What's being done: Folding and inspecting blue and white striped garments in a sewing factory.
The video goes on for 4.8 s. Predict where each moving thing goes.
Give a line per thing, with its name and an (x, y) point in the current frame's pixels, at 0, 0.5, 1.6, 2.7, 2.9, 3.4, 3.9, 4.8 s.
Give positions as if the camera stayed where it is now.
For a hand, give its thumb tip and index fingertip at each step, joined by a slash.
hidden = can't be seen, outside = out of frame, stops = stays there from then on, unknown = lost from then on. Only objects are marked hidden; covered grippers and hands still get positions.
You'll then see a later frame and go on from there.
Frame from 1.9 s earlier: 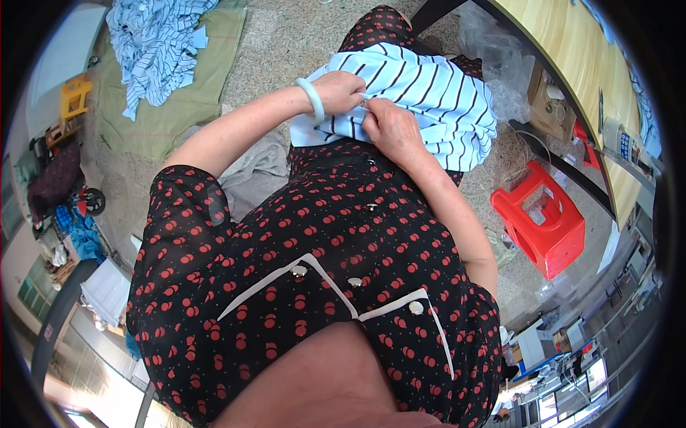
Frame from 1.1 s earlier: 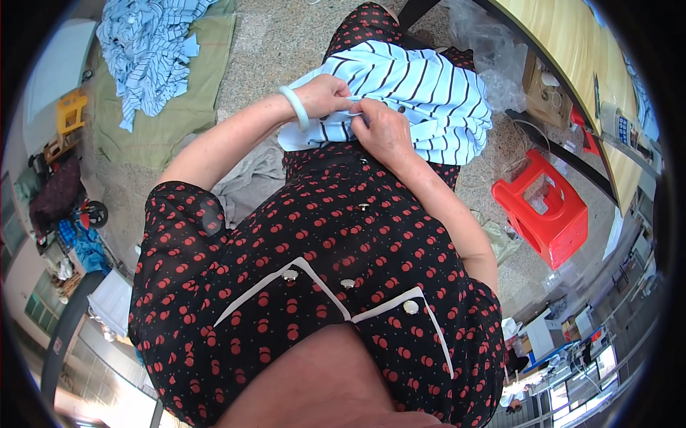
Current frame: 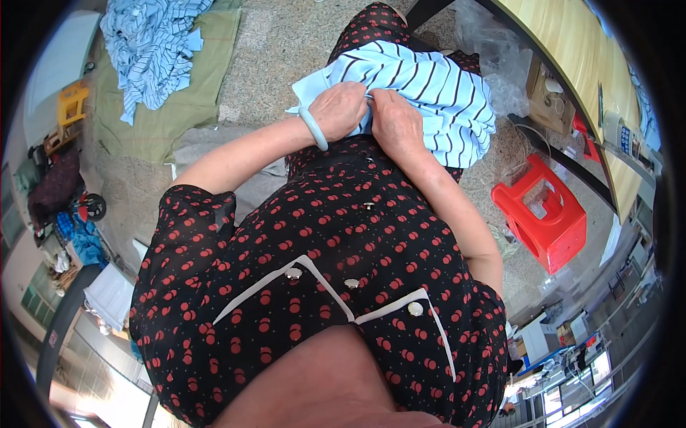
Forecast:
left hand: (364, 101)/(356, 100) (358, 101)/(354, 99) (380, 115)/(371, 104) (386, 107)/(380, 106) (390, 104)/(382, 107) (391, 104)/(383, 108) (386, 109)/(381, 103) (375, 108)/(376, 106)
right hand: (378, 106)/(378, 104) (378, 103)/(375, 98) (386, 134)/(390, 128) (391, 121)/(389, 114) (394, 118)/(390, 113) (397, 114)/(398, 107) (399, 111)/(399, 108) (393, 112)/(390, 106)

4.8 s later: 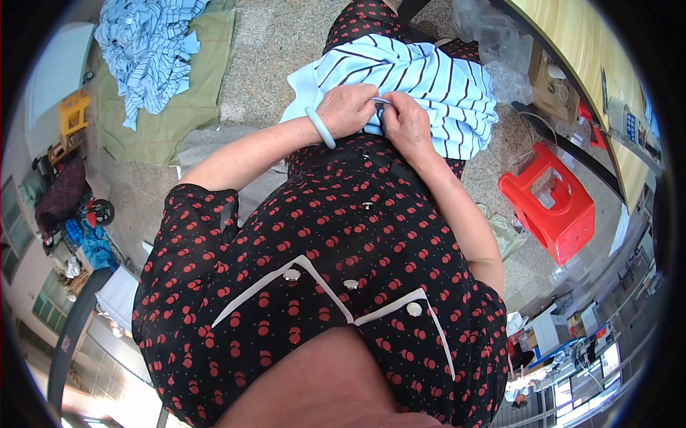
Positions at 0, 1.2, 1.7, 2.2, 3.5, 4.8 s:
light blue striped shirt: (412, 80) (420, 84) (418, 84) (416, 83) (413, 81) (445, 91)
left hand: (370, 102)/(371, 100) (399, 107)/(391, 100) (403, 102)/(395, 103) (404, 102)/(396, 107) (396, 110)/(392, 106) (412, 114)/(418, 108)
right hand: (389, 105)/(385, 99) (404, 124)/(405, 119) (411, 117)/(408, 111) (412, 113)/(414, 105) (413, 116)/(413, 112) (431, 131)/(428, 121)

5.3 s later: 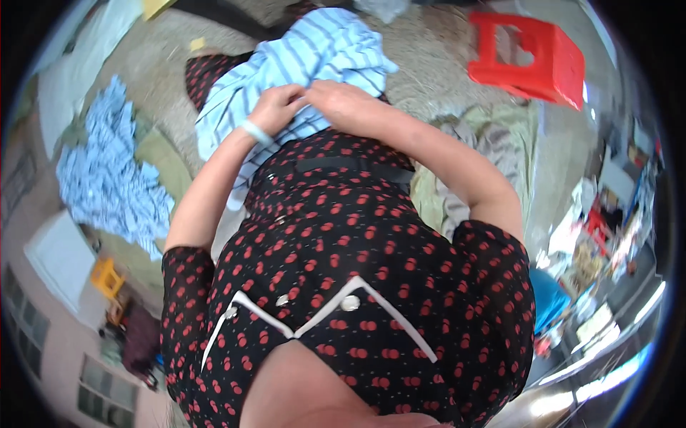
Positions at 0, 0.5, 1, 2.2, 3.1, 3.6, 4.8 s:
light blue striped shirt: (298, 67) (281, 70) (267, 79) (264, 88) (268, 88) (267, 89) (267, 81)
left hand: (306, 100)/(303, 97) (314, 106)/(314, 95) (320, 91)/(320, 84) (319, 99)/(309, 99) (309, 101)/(311, 95) (307, 103)/(309, 98) (301, 96)/(303, 104)
right hand: (326, 107)/(316, 102) (326, 99)/(315, 96) (337, 95)/(324, 92) (328, 92)/(311, 89) (323, 93)/(314, 91) (323, 92)/(316, 89) (313, 91)/(306, 85)

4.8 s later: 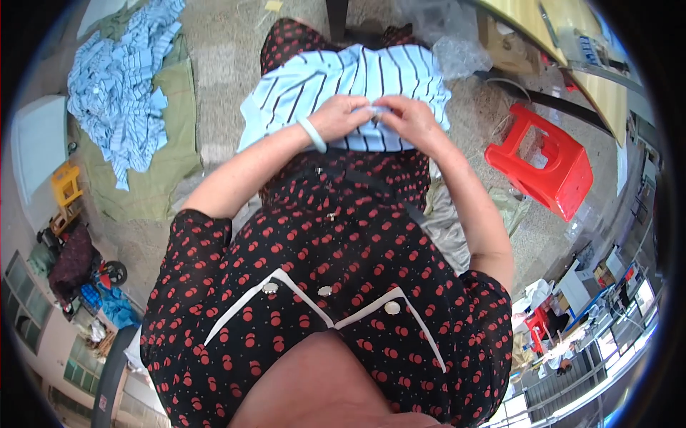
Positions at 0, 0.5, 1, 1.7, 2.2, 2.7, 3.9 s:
light blue striped shirt: (348, 83) (322, 88) hidden hidden hidden hidden hidden
left hand: (370, 114)/(365, 120) (279, 60)/(294, 48) unknown
right hand: (382, 116)/(378, 106) (386, 86)/(385, 74) outside unknown

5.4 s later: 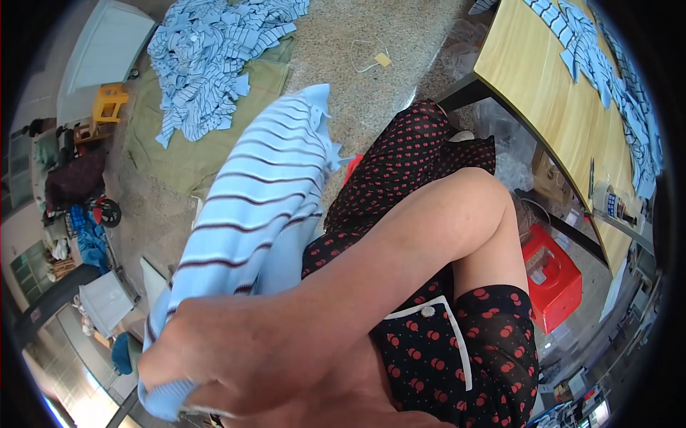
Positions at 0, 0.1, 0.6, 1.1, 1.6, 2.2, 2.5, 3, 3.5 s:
light blue striped shirt: (257, 209) (259, 212) (264, 204) (337, 114) (296, 88) (355, 109) (349, 130) (323, 88) (288, 42)
left hand: (312, 240)/(314, 233) (312, 240)/(313, 233) (346, 128)/(348, 124) (325, 117)/(331, 117) (230, 38)/(238, 39) (318, 74)/(323, 72) (338, 111)/(350, 96) (272, 68)/(268, 63) (187, 18)/(194, 20)
right hand: (184, 401)/(180, 389) (177, 411)/(176, 400) (272, 321)/(218, 311) (362, 39)/(353, 41) (369, 84)/(372, 78) (339, 64)/(336, 62) (331, 85)/(334, 93) (349, 26)/(346, 29) outside

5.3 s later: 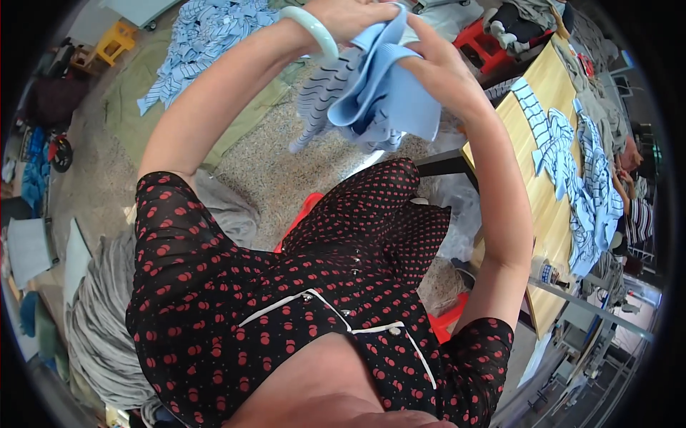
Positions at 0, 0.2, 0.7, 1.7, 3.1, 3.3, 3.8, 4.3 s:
light blue striped shirt: (364, 91) (379, 86) (435, 110) (419, 263) (438, 251) (460, 249) (399, 239) (404, 246)
left hand: (394, 13)/(387, 23) (339, 15)/(340, 17) (362, 123)/(347, 79) (425, 317)/(429, 303) (453, 227)/(453, 222) (412, 204)/(417, 196) (321, 192)/(322, 179) (391, 241)/(394, 237)
right hand: (399, 49)/(388, 32) (393, 41)/(372, 27) (600, 97)/(592, 66) (453, 162)/(459, 127) (457, 294)/(456, 289) (505, 318)/(510, 309) (510, 253)/(517, 249) (528, 246)/(529, 247)

